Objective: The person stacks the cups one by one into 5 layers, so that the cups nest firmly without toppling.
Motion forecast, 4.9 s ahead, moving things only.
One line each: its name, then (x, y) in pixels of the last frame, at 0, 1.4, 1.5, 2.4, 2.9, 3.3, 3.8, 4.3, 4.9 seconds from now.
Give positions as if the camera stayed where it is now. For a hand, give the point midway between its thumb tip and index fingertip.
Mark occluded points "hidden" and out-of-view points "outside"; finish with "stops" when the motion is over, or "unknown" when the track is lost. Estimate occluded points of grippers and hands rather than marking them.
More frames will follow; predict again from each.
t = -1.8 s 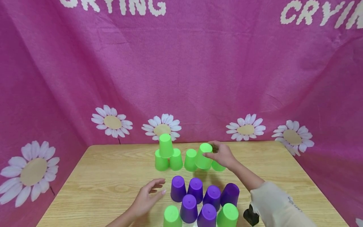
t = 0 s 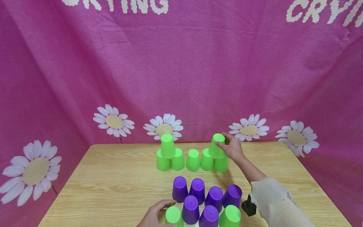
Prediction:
green plastic cup: (174, 217) (174, 217) (174, 217) (173, 216) (171, 213) (168, 206) (164, 193) (165, 182) (172, 172)
green plastic cup: (230, 217) (230, 217) (230, 217) (230, 217) (231, 217) (231, 215) (237, 208) (234, 190) (223, 176)
left hand: (179, 208) (178, 212) (178, 212) (178, 209) (176, 203) (173, 195) (170, 184) (171, 172) (176, 162)
right hand: (220, 137) (230, 167) (230, 170) (234, 201) (231, 208) (231, 209) (238, 197) (237, 179) (226, 167)

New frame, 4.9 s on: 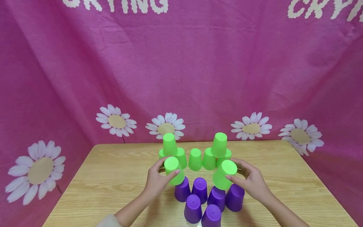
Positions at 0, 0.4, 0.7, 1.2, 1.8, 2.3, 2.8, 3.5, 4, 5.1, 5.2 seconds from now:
green plastic cup: (174, 171) (178, 165) (181, 161) (185, 154) (184, 149) (185, 147) (186, 145) stops
green plastic cup: (225, 175) (218, 165) (214, 160) (208, 155) (204, 149) (202, 147) (201, 145) stops
left hand: (178, 161) (181, 156) (184, 151) (188, 146) (188, 141) (186, 138) (186, 138) (189, 139) (189, 139) (192, 155) (191, 157)
right hand: (228, 165) (221, 157) (216, 153) (209, 148) (205, 142) (204, 139) (204, 136) (204, 138) (206, 136) (217, 151) (218, 152)

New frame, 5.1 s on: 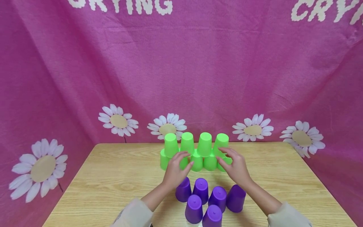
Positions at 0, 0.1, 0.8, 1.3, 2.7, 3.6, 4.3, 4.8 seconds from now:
purple plastic cup: (184, 190) (184, 190) (184, 190) (184, 190) (184, 189) (179, 183) (172, 169) (171, 159)
purple plastic cup: (236, 199) (236, 199) (236, 199) (236, 199) (235, 198) (237, 190) (232, 181) (229, 174)
left hand: (193, 156) (193, 158) (188, 171) (189, 176) (187, 180) (182, 174) (175, 162) (174, 152)
right hand: (219, 152) (220, 153) (227, 167) (231, 177) (238, 191) (240, 183) (235, 175) (231, 168)

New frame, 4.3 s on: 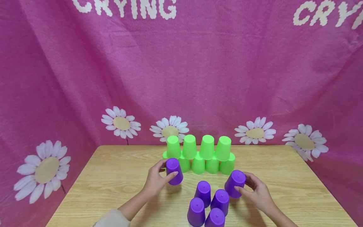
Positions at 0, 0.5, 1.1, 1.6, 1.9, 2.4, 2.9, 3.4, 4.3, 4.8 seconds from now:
purple plastic cup: (174, 172) (174, 162) (174, 148) (176, 141) (177, 136) (177, 130) stops
purple plastic cup: (235, 183) (231, 177) (227, 163) (220, 153) (215, 145) (206, 136) (202, 130) (197, 129) stops
left hand: (177, 164) (176, 154) (176, 141) (178, 133) (178, 129) (179, 124) (180, 122) (182, 122) (177, 125) (174, 132)
right hand: (237, 178) (234, 171) (230, 158) (224, 148) (219, 141) (210, 131) (205, 125) (200, 124) (207, 126) (217, 137)

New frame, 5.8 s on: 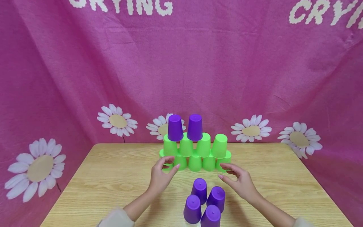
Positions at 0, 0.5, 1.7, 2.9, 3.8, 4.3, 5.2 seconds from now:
purple plastic cup: (216, 198) (216, 198) (217, 197) (222, 168) (219, 136) (216, 130) (216, 129)
purple plastic cup: (192, 209) (192, 209) (192, 209) (184, 200) (174, 175) (174, 163) (173, 145)
left hand: (180, 159) (184, 174) (196, 198) (189, 193) (177, 168) (177, 157) (175, 140)
right hand: (220, 167) (218, 182) (217, 191) (225, 161) (222, 130) (218, 124) (224, 123)

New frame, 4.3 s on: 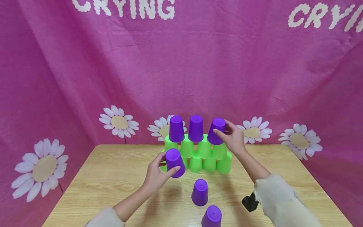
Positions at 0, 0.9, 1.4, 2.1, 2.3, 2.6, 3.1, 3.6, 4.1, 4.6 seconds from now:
purple plastic cup: (175, 163) (174, 146) (174, 137) (175, 126) (176, 123) (174, 118) (178, 115) (184, 112) (186, 110) (184, 109)
left hand: (178, 157) (176, 141) (176, 132) (178, 122) (178, 119) (176, 114) (181, 110) (186, 108) stops
right hand: (219, 125) (224, 125) (231, 137) (228, 162) (228, 172) (227, 183) (222, 202) (219, 209) (215, 213) (214, 214)

